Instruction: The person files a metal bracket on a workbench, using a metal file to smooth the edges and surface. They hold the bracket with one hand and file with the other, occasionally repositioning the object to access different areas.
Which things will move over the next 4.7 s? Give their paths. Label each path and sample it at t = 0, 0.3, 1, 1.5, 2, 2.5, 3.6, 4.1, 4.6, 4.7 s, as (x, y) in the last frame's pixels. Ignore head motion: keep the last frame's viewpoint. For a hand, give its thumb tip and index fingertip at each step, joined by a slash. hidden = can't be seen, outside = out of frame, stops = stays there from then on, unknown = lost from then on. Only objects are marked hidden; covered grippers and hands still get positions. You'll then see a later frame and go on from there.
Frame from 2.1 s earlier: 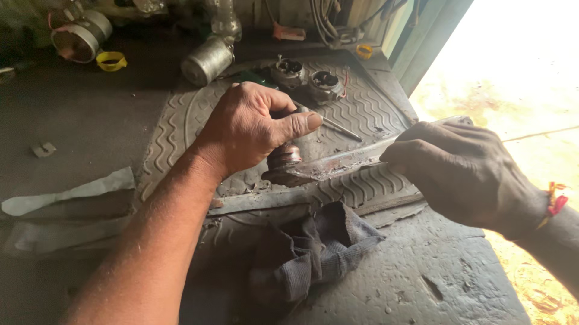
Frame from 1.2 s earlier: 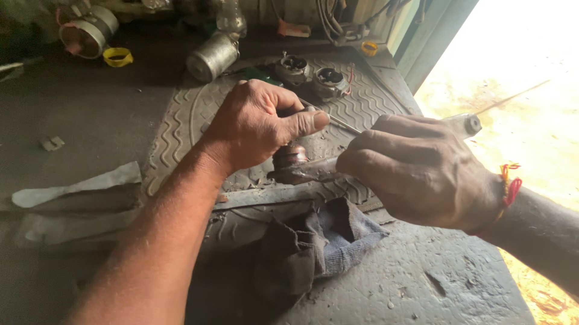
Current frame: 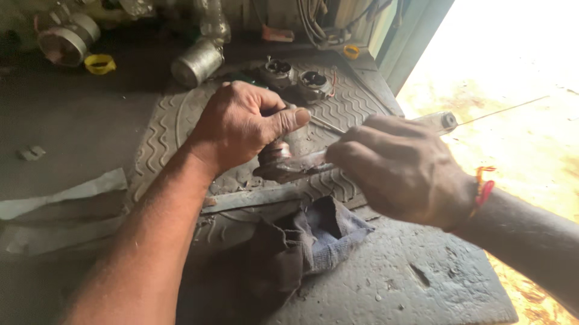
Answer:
long metal bracket arm with pivot: (321, 162) (347, 152) (321, 162) (342, 155) (338, 159) (336, 159) (323, 163) (319, 163) (300, 169) (323, 161)
flat hacksaw blade: (463, 124) (476, 135) (482, 132) (488, 129) (471, 122) (474, 127) (454, 125) (451, 121) (435, 117) (458, 125)
right hand: (347, 149)/(334, 158) (377, 142)/(365, 151) (345, 159)/(339, 165) (384, 139)/(383, 145) (363, 142)/(363, 153) (370, 135)/(364, 152) (347, 139)/(338, 151) (339, 141)/(333, 159) (327, 151)/(328, 162) (351, 146)/(351, 163)

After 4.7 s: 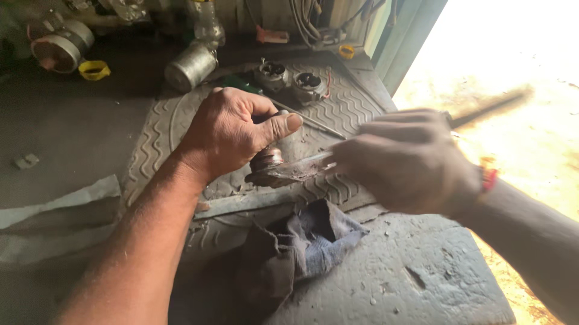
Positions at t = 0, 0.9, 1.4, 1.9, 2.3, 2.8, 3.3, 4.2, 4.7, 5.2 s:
long metal bracket arm with pivot: (318, 163) (347, 154) (338, 158) (336, 160) (334, 166) (310, 179) (301, 184) (301, 181) (359, 159) (365, 157)
flat hacksaw blade: (454, 124) (498, 122) (475, 125) (477, 128) (456, 132) (437, 147) (434, 148) (438, 143) (511, 235) (503, 221)
left hand: (300, 122)/(280, 131) (303, 119)/(287, 134) (300, 122)/(285, 126) (302, 127)/(284, 137) (311, 133)/(293, 145) (319, 141)/(295, 148) (319, 142)/(294, 151) (313, 139)/(287, 149) (312, 143)/(283, 152) (313, 146)/(288, 149)
right hand: (345, 148)/(346, 165) (387, 136)/(390, 141) (371, 143)/(370, 150) (371, 144)/(375, 158) (352, 153)/(355, 164) (319, 174)/(323, 182) (316, 172)/(323, 183) (313, 169)/(319, 175) (404, 218)/(396, 207) (407, 233)/(407, 217)

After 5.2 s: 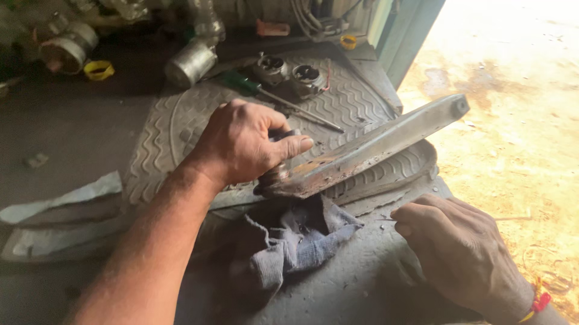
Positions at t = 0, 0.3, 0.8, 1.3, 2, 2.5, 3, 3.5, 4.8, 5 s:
flat hacksaw blade: (500, 218) (489, 214) (504, 234) (510, 243) (481, 219) (481, 213) (541, 180) (485, 187) (571, 161) (557, 166)
right hand: (404, 230)/(404, 214) (405, 232)/(390, 211) (397, 231)/(384, 191) (403, 227)/(401, 208) (361, 218)/(341, 206) (354, 214)/(331, 198) (416, 171)/(392, 166) (361, 190)/(350, 183) (450, 139)/(449, 142) (450, 134)/(449, 139)

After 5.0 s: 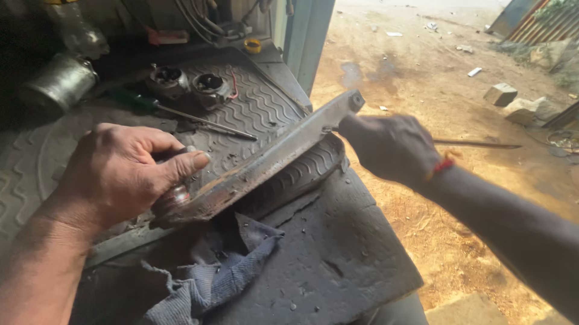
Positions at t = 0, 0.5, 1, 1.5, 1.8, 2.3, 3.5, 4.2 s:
flat hacksaw blade: (439, 142) (453, 186) (451, 147) (444, 142) (444, 153) (403, 208) (347, 151) (373, 160)
left hand: (207, 157)/(186, 166) (206, 152)/(185, 163) (209, 153)/(190, 166) (209, 155)/(189, 164) (210, 157)/(196, 166) (214, 154)/(199, 161) (213, 158)/(190, 176) (215, 154)/(182, 173)
right hand: (353, 126)/(354, 131) (372, 177)/(377, 176) (368, 115)/(370, 118) (356, 123)/(355, 126) (339, 136)/(357, 141) (283, 180)/(287, 182) (240, 192)/(234, 193) (248, 183)/(241, 186)

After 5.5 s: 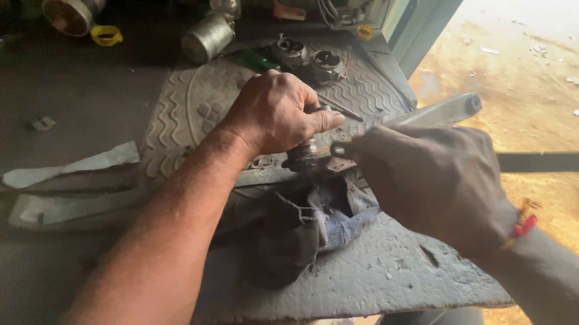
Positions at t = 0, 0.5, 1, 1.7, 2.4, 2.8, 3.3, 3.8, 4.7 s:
long metal bracket arm with pivot: (389, 127) (380, 140) (388, 132) (392, 123) (382, 135) (392, 136) (394, 140) (391, 141) (390, 144)
flat hacksaw blade: (505, 162) (543, 168) (502, 131) (466, 125) (550, 212) (534, 207) (522, 199) (511, 195) (492, 222)
left hand: (340, 119)/(300, 128) (341, 119)/(307, 128) (342, 119)/(320, 127) (340, 120)/(306, 130) (330, 120)/(308, 125) (337, 127)/(314, 123) (335, 138)/(306, 135) (340, 136)/(311, 135) (346, 140)/(315, 134)
right hand: (353, 150)/(354, 150) (404, 149)/(394, 145) (373, 151)/(374, 146) (343, 170)/(343, 169) (425, 187)/(426, 172) (433, 199)/(425, 178) (417, 201)/(418, 177) (390, 196)/(391, 172) (383, 206)/(390, 187)

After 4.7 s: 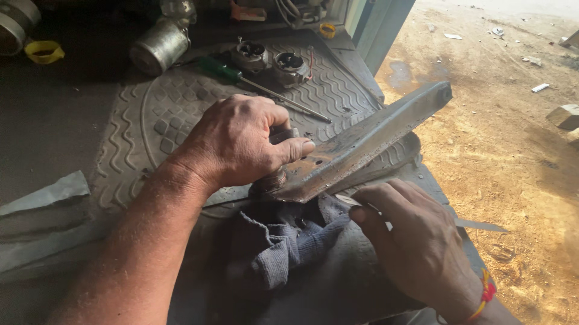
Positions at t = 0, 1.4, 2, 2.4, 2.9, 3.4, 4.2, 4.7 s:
flat hacksaw blade: (460, 222) (475, 178) (483, 170) (495, 152) (494, 145) (481, 148) (495, 170) (485, 161)
left hand: (311, 148)/(279, 144) (304, 140)/(278, 151) (308, 138)/(284, 147) (301, 136)/(283, 145) (305, 136)/(282, 143) (306, 137)/(280, 141) (304, 134)/(284, 137) (299, 129)/(275, 137)
right hand: (354, 213)/(359, 193) (349, 176)/(344, 178) (373, 172)/(362, 164) (386, 154)/(381, 160) (385, 146)/(390, 159) (371, 156)/(378, 164) (378, 142)/(373, 144) (372, 145)/(388, 155)

